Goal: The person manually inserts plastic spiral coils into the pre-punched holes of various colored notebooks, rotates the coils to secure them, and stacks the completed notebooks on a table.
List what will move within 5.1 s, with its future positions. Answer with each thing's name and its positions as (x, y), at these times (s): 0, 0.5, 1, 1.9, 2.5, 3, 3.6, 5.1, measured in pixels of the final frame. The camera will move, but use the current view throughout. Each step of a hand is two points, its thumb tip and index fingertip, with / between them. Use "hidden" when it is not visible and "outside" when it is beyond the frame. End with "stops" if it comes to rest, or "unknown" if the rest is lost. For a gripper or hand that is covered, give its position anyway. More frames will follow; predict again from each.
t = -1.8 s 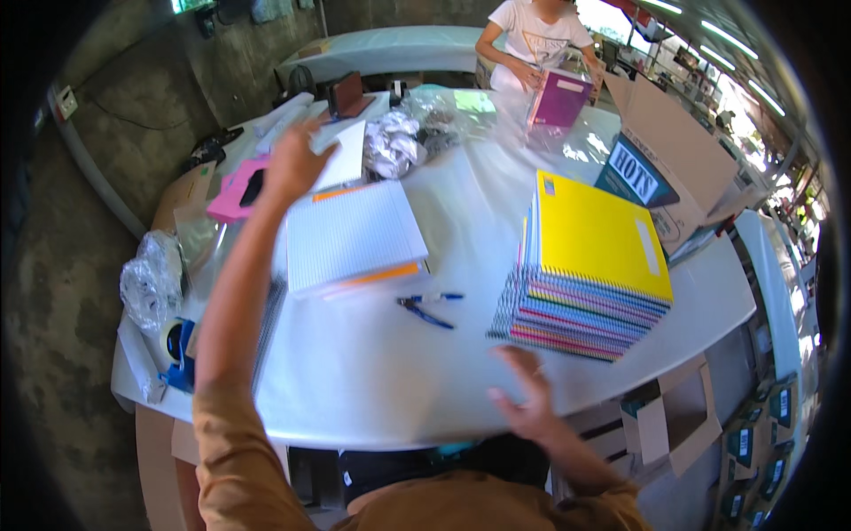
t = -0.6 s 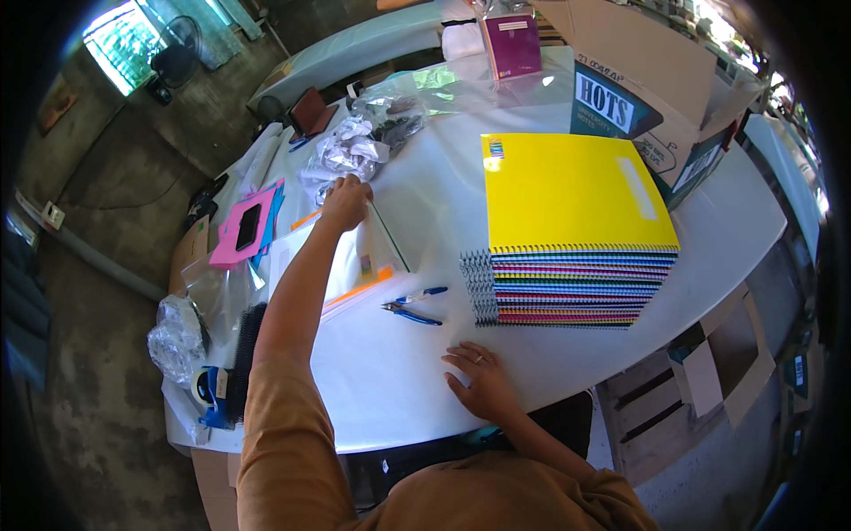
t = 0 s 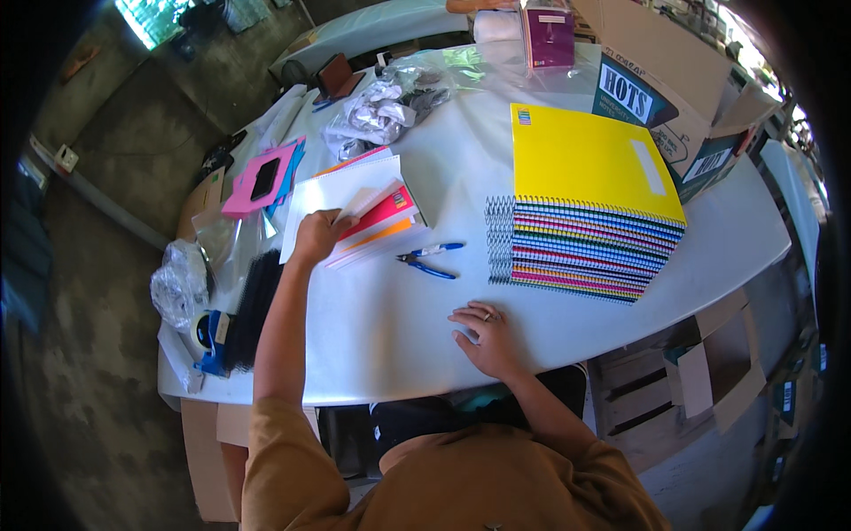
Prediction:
white notebook: (339, 196) (399, 309) (434, 325) (428, 319) (430, 317) (427, 321) (439, 325) (422, 353)
black spiral coil: hidden hidden hidden (282, 315) (320, 302) (310, 293) (315, 298) (297, 311)
left hand: (352, 219)/(346, 221) (328, 382)/(305, 348) (388, 343)/(383, 323) (296, 303)/(284, 299) (311, 304)/(323, 312) (308, 294)/(306, 304) (323, 312)/(323, 279) (365, 329)/(271, 293)
right hand: (457, 336)/(453, 320) (513, 338)/(517, 297) (495, 333)/(498, 319) (511, 317)/(510, 296) (507, 314)/(505, 293) (504, 322)/(493, 307) (502, 330)/(495, 311) (476, 375)/(469, 354)

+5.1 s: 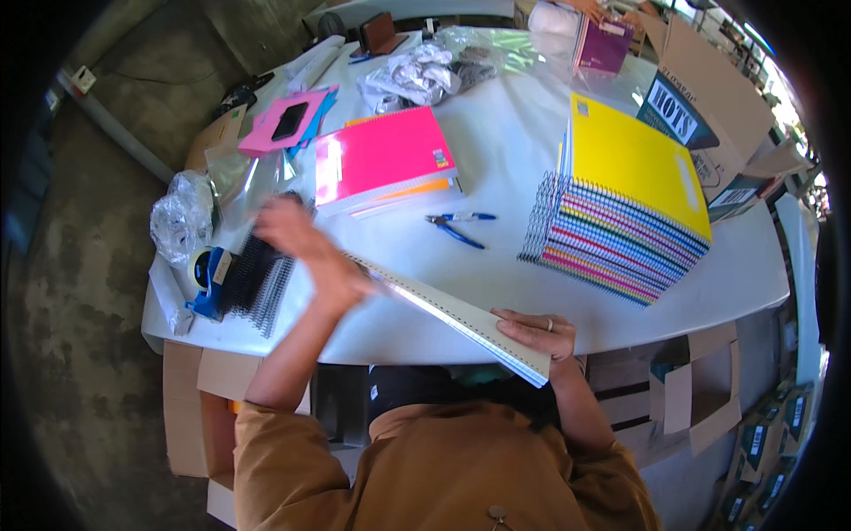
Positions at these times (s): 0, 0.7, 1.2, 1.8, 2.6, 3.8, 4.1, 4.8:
white notebook: (452, 316) (456, 308) (468, 331) (483, 332) (487, 308) (462, 291) (457, 286) (430, 302)
black spiral coil: (326, 250) (329, 259) (332, 266) (357, 264) (423, 257) (448, 276) (458, 274) (434, 284)
left hand: (394, 281)/(300, 225) (389, 252)/(357, 237) (357, 302)/(280, 245) (463, 340)/(438, 297) (487, 359)/(469, 288) (495, 412)/(518, 343) (515, 418)/(542, 353) (522, 339)/(541, 326)
right hand: (501, 347)/(500, 324) (520, 327)/(517, 299) (507, 352)/(505, 326) (508, 359)/(508, 333) (524, 340)/(527, 312) (506, 340)/(511, 306) (501, 335)/(506, 301) (493, 341)/(497, 326)

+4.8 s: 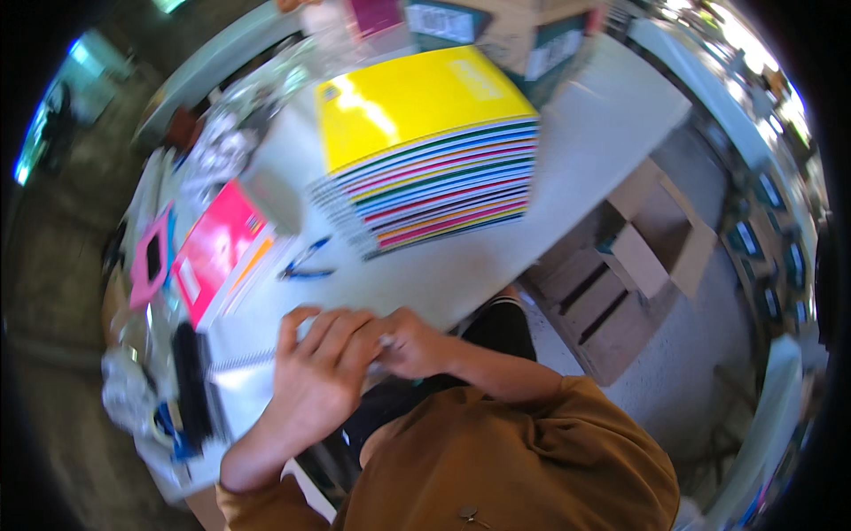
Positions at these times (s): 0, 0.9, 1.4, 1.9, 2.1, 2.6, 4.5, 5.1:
white notebook: (273, 372) (224, 29) (410, 95) (404, 101) (409, 103) (390, 111) (401, 96) (401, 96)
pink notebook: (217, 250) (217, 250) (217, 250) (217, 250) (217, 250) (217, 250) (203, 259) (194, 274)
black spiral coil: (266, 357) outside (392, 54) (378, 56) (389, 58) (383, 56) hidden hidden
left hand: (365, 352)/(370, 333) (266, 118)/(260, 101) (332, 144)/(320, 155) (318, 149)/(321, 169) (313, 152)/(322, 173) (308, 145)/(300, 183) (235, 259)/(234, 253) (220, 252)/(220, 250)
right hand: (361, 361)/(353, 347) (521, 95)/(562, 82) (508, 91)/(507, 83) (493, 89)/(502, 73) (507, 97)/(503, 89) (497, 93)/(495, 101) (367, 307)/(356, 296) (229, 221)/(240, 215)

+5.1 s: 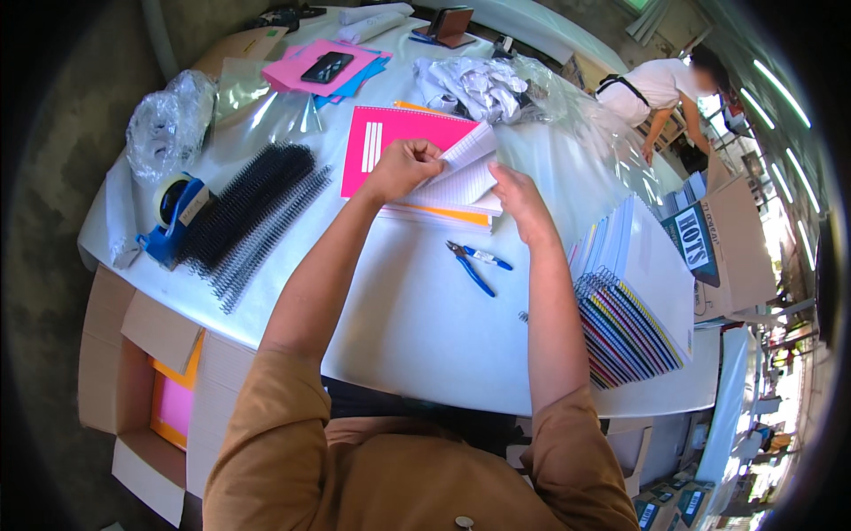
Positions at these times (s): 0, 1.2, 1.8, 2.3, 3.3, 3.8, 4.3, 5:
pink notebook: (410, 149) (427, 139) (477, 339) (474, 335) (480, 334) (483, 337) (489, 344) (496, 357)
black spiral coil: hidden hidden hidden hidden (358, 243) (364, 248) (379, 256) (389, 267)
left hand: (444, 165)/(443, 163) (442, 151)/(441, 129) (360, 327)/(358, 301) (354, 310)/(363, 295) (354, 251)/(344, 262) (362, 248)/(351, 269) (382, 273)/(381, 261) (381, 282)/(407, 250)
right hand: (492, 167)/(486, 166) (516, 154)/(494, 161) (512, 348)/(514, 333) (520, 352)/(523, 327) (534, 353)/(537, 334) (532, 359)/(534, 341) (535, 367)/(536, 348) (536, 391)/(528, 356)

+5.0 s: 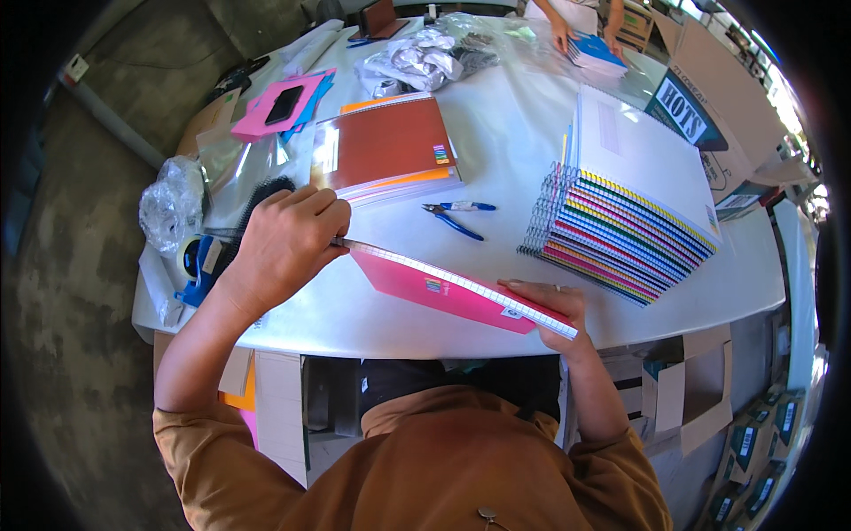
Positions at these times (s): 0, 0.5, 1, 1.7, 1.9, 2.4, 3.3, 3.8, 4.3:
pink notebook: (445, 288) (449, 297) (445, 294) (438, 305) (426, 321) (434, 319) (449, 309) (445, 294) (438, 280)
black spiral coil: (332, 242) (336, 250) (327, 232) (316, 240) (310, 266) (327, 277) (344, 249) (365, 235) (370, 269)
left hand: (332, 256)/(341, 223) (332, 256)/(340, 231) (359, 256)/(334, 210) (411, 329)/(355, 263) (348, 292)/(293, 260) (430, 348)/(356, 312) (442, 351)/(437, 277) (474, 359)/(440, 273) (406, 329)/(395, 299)
right hand: (531, 320)/(512, 285) (513, 327)/(506, 295) (513, 331)/(505, 299) (499, 335)/(497, 307) (486, 349)/(482, 324) (497, 346)/(493, 320) (494, 333)/(490, 305) (491, 338)/(491, 307) (484, 338)/(484, 311)

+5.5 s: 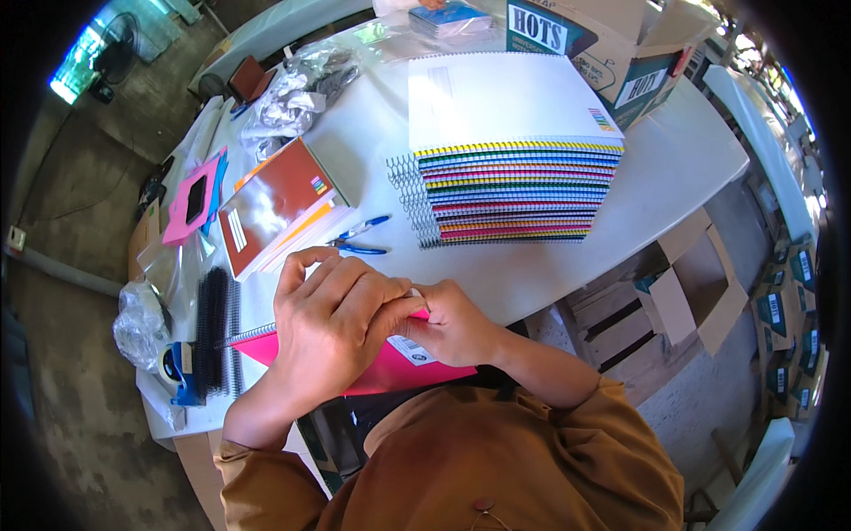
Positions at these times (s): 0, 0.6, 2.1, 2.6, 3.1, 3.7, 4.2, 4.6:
pink notebook: (379, 361) (506, 77) (483, 99) stops
brown notebook: (275, 204) (275, 204) (273, 200) (273, 200) (191, 207) (339, 307) (357, 300) (358, 295)
black spiral coil: (319, 313) (534, 135) (499, 148) stops
left hand: (398, 302)/(390, 290) (452, 152)/(446, 126) (300, 209)/(302, 202) (304, 211)/(302, 200) (178, 253)/(179, 246) (287, 345)/(276, 337) (318, 338)/(309, 316) (323, 339)/(318, 321)
right hand: (388, 327)/(379, 309) (603, 143)/(592, 126) (424, 310)/(416, 283) (424, 310)/(415, 287) (408, 286)/(404, 263) (398, 293)/(398, 281) (411, 292)/(410, 278) (412, 276)/(401, 256)

